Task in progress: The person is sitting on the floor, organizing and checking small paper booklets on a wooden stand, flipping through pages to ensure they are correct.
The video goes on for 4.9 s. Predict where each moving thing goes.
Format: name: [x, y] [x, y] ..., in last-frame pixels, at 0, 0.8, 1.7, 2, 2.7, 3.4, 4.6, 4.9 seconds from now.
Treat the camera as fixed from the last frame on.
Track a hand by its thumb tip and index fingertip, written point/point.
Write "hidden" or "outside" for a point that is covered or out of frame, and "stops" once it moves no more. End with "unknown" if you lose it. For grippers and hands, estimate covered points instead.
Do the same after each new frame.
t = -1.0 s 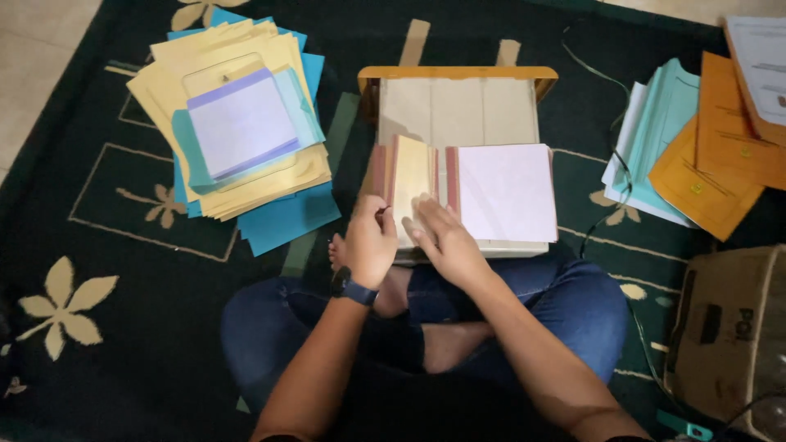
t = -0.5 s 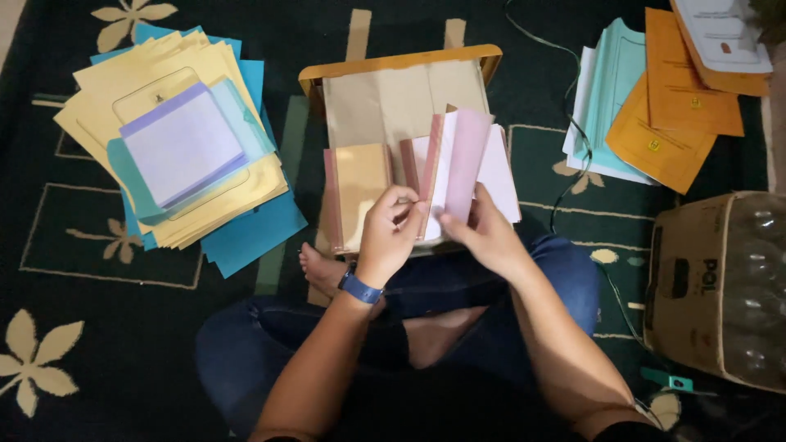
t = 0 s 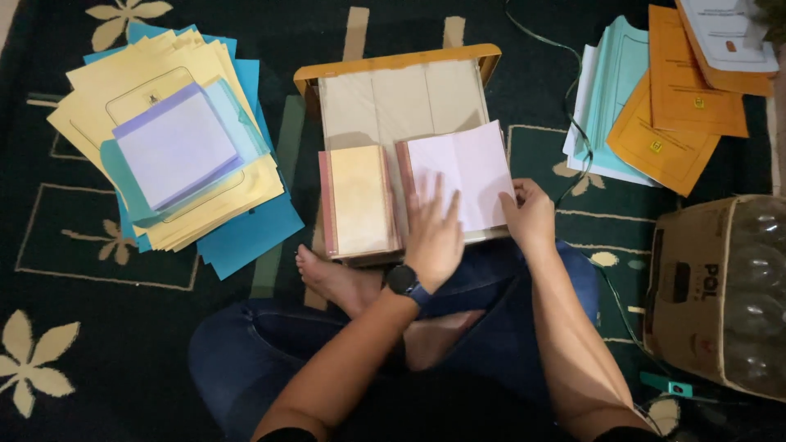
folded yellow sheet with pale pink inside: [360, 199] [360, 199] [360, 199] [360, 199] [356, 195] [463, 176] [455, 184] [451, 183]
left hand: [459, 224]/[456, 190] [457, 229]/[442, 194] [456, 240]/[440, 197] [457, 238]/[444, 198] [333, 220]/[326, 216] [416, 204]/[393, 168] [452, 226]/[447, 193] [450, 226]/[431, 193]
right hand: [501, 194]/[509, 185] [459, 199]/[452, 169] [451, 174]/[446, 142] [469, 217]/[462, 186] [370, 248]/[371, 222] [507, 193]/[514, 182] [477, 213]/[472, 191] [444, 175]/[442, 142]

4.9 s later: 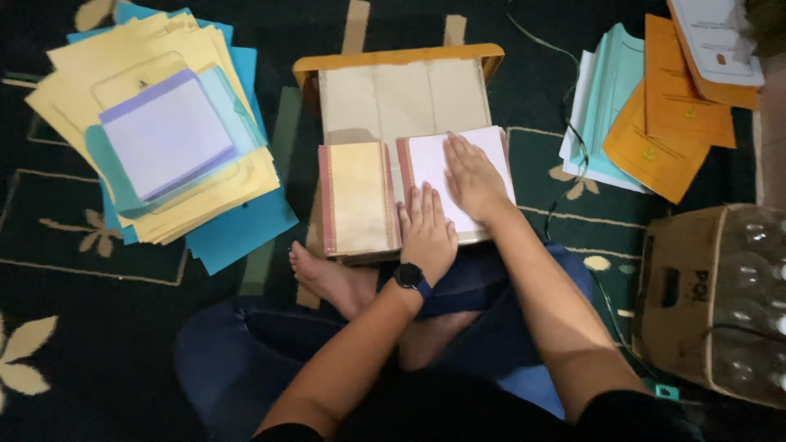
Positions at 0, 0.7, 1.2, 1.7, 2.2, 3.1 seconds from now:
folded yellow sheet with pale pink inside: [359, 196] [359, 196] [359, 196] [360, 195] [452, 169] [461, 186]
left hand: [453, 227]/[435, 193] [451, 226]/[433, 192] [370, 228]/[361, 205] [336, 218]/[331, 215] [400, 201]/[393, 194] [452, 231]/[442, 199]
right hand: [448, 175]/[448, 142] [450, 181]/[453, 149] [443, 208]/[444, 183] [374, 240]/[376, 212] [496, 202]/[501, 195] [486, 220]/[488, 198]

